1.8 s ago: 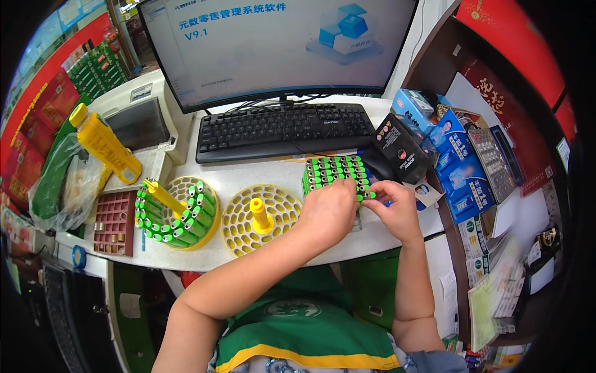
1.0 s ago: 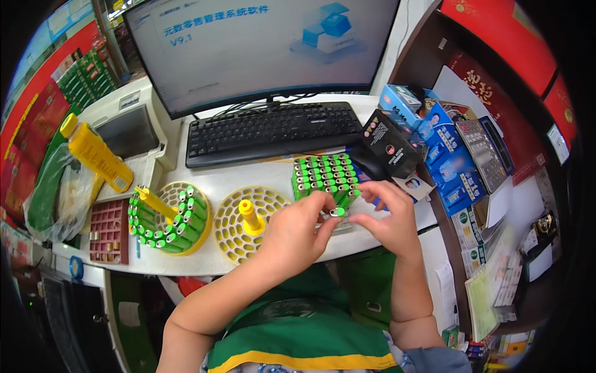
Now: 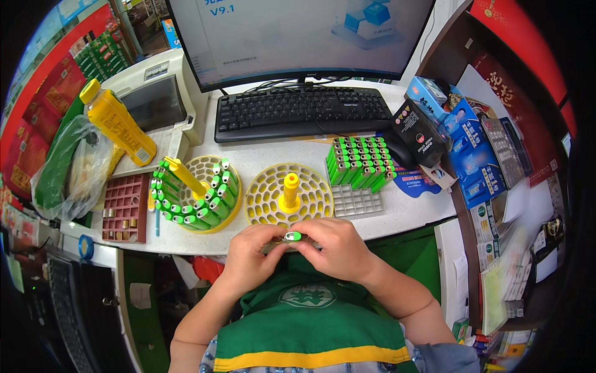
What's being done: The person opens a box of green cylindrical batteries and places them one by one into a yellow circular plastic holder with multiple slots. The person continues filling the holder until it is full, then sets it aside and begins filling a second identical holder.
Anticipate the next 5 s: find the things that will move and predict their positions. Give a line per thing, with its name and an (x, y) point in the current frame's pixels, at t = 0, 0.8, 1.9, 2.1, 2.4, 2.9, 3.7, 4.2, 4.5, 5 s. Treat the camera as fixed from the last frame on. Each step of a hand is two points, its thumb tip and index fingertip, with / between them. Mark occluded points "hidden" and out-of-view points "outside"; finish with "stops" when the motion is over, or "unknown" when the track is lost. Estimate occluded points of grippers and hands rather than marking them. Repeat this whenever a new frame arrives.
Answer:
green lighter-shaped battery: hidden (389, 173) (329, 224) (312, 230) (309, 233) (302, 238) stops
green lighter-shaped battery: hidden hidden hidden hidden hidden hidden (346, 150) (334, 200) (293, 218) (292, 224)
left hand: (284, 246)/(284, 232) (367, 222)/(367, 203) (318, 235)/(319, 221) (303, 241)/(303, 227) (300, 242)/(298, 229) (305, 238)/(304, 214) (336, 177)/(335, 168) (320, 215)/(317, 198) (286, 227)/(284, 214) (288, 230)/(287, 218)
right hand: (295, 245)/(294, 231) (392, 175)/(396, 167) (329, 231)/(331, 218) (313, 235)/(314, 224) (310, 239)/(310, 227) (328, 226)/(331, 210) (346, 174)/(348, 165) (328, 212)/(333, 194) (293, 226)/(297, 216) (291, 230)/(297, 223)

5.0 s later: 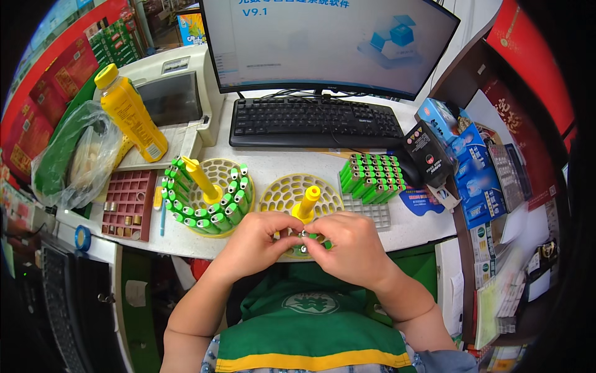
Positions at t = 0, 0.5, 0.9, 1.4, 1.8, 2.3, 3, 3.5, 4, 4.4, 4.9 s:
green lighter-shaped battery: hidden hidden hidden hidden (377, 189) (390, 189) (319, 232) (312, 238) (309, 242) (307, 243) (304, 243)
left hand: (301, 241)/(301, 228) (293, 246)/(297, 233) (292, 247)/(296, 235) (291, 228)/(300, 215) (367, 201)/(367, 191) (377, 193)/(378, 185) (313, 237)/(310, 231) (303, 244)/(304, 235) (303, 247)/(303, 237) (342, 210)/(345, 201) (353, 189)/(355, 185)
right hand: (306, 240)/(312, 234) (304, 246)/(309, 240) (303, 248)/(307, 242) (385, 192)/(386, 187) (381, 196)/(387, 187) (388, 195)/(392, 187) (324, 238)/(323, 225) (320, 244)/(319, 233) (321, 248)/(319, 238) (375, 192)/(380, 182) (368, 190)/(373, 180)

